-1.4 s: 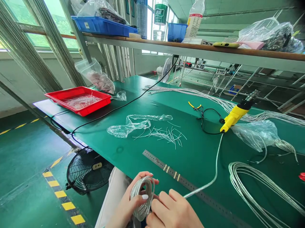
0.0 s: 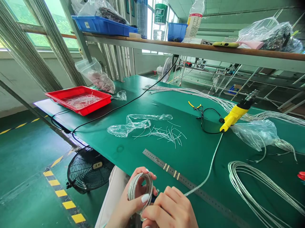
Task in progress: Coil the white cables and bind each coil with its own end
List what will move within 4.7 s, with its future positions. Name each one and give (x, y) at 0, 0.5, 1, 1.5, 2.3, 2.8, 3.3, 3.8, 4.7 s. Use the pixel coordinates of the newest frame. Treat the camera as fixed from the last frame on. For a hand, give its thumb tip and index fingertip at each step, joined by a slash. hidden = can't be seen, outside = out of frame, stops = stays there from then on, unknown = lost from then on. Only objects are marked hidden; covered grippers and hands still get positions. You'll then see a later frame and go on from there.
white cable: (141, 194) (116, 176) (145, 189) (147, 194) (117, 176) (146, 193) (158, 195) (144, 191) (132, 182)
left hand: (150, 195)/(148, 173) (118, 169)/(118, 157) (152, 177)/(152, 172) (153, 199)/(160, 176) (117, 170)/(117, 159) (151, 188)/(154, 176) (159, 197)/(164, 177) (148, 184)/(145, 171) (144, 180)/(137, 164)
right hand: (146, 219)/(148, 216) (168, 199)/(168, 195) (163, 191)/(160, 195) (158, 173)/(157, 178) (194, 180)/(190, 184) (171, 207)/(166, 211) (173, 164)/(169, 173) (163, 170)/(162, 173) (163, 200)/(163, 208)

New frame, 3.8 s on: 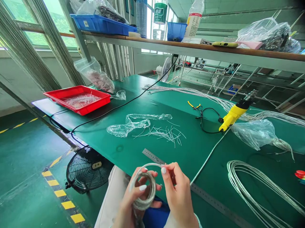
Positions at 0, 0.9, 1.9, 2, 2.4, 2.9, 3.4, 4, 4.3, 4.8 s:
white cable: (144, 191) (132, 181) (115, 182) (106, 178) (136, 182) (150, 193) (149, 196) (147, 196) stops
left hand: (147, 184)/(145, 170) (144, 180)/(137, 163) (118, 182)/(122, 163) unknown
right hand: (162, 169)/(161, 173) (163, 199)/(162, 207) (167, 170)/(170, 168) (176, 169)/(177, 171) (164, 207)/(166, 207) (164, 172)/(162, 181) (167, 185)/(161, 184) (162, 175)/(159, 179) (156, 171)/(155, 175) (160, 168)/(159, 176)

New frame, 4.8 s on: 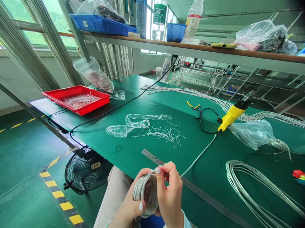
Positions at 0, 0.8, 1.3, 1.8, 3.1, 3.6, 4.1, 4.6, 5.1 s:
white cable: (145, 195) (117, 180) (137, 187) (142, 192) (129, 180) (137, 188) (139, 189) (139, 191) (121, 179)
left hand: (145, 201)/(153, 173) (118, 174)/(115, 159) (144, 187)/(141, 171) (148, 202)/(150, 177) (125, 173)/(130, 157) (139, 188)/(140, 167) (143, 189)/(144, 170) (144, 191)/(145, 171) (118, 173)/(119, 159)
right hand: (160, 168)/(159, 176) (169, 172)/(167, 174) (149, 200)/(150, 200) (145, 181)/(147, 179) (166, 205)/(161, 207) (150, 181)/(147, 187) (145, 170)/(149, 174) (150, 168)/(152, 169) (168, 173)/(164, 176)

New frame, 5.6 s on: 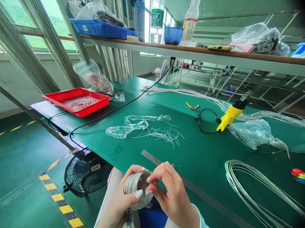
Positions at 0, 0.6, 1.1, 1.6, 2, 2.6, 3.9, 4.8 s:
white cable: (138, 189) (140, 194) (142, 190) (146, 182) (131, 180) (135, 187) (140, 188) (142, 191)
left hand: (144, 190)/(142, 173) (147, 198)/(145, 176) (148, 196)/(143, 163) (148, 182)/(152, 173) (134, 171)/(138, 164) (143, 180)/(150, 169) (143, 177)/(144, 179) (142, 181)/(146, 182)
right hand: (149, 190)/(149, 186) (149, 172)/(149, 178) (145, 182)/(139, 173) (155, 177)/(148, 168) (162, 180)/(159, 169) (144, 189)/(144, 196) (140, 193)/(137, 188) (141, 201)/(134, 197)

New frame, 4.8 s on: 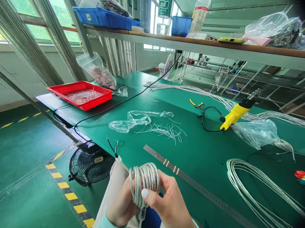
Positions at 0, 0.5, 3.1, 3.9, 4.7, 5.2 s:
white cable: (144, 184) (147, 182) (137, 190) (141, 188) (142, 187) (144, 187)
left hand: (145, 173)/(149, 175) (145, 172)/(145, 168) (138, 178)/(141, 183) (149, 181)/(148, 176) (142, 180)/(145, 172) (143, 175)/(149, 171)
right hand: (144, 193)/(137, 188) (141, 191)/(138, 185) (138, 207)/(137, 198) (132, 210)/(138, 183) (133, 209)/(135, 189) (134, 202)/(139, 177)

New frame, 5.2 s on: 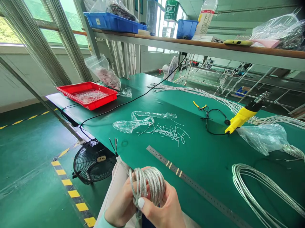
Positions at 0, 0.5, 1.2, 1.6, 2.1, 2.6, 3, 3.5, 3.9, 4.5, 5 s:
white cable: (147, 187) (146, 178) (152, 193) (140, 168) (158, 179) (159, 178) (152, 173) (162, 165) (166, 178) (170, 176) (158, 170)
left hand: (147, 175)/(152, 171) (147, 170)/(148, 163) (154, 203)/(160, 166) (140, 162)/(137, 148) (155, 182)/(156, 145) (169, 190)/(165, 153) (161, 167)/(152, 141) (175, 173)/(165, 141) (167, 198)/(174, 158) (166, 207)/(181, 161) (162, 166)/(159, 148)
right hand: (137, 202)/(142, 177) (146, 181)/(157, 164) (170, 178)/(164, 182) (202, 175)/(193, 173) (158, 189)/(168, 158) (156, 169)/(154, 164) (164, 166)/(153, 163) (169, 169)/(166, 164) (169, 174)/(160, 171) (168, 178)/(162, 184) (181, 182)/(162, 176)

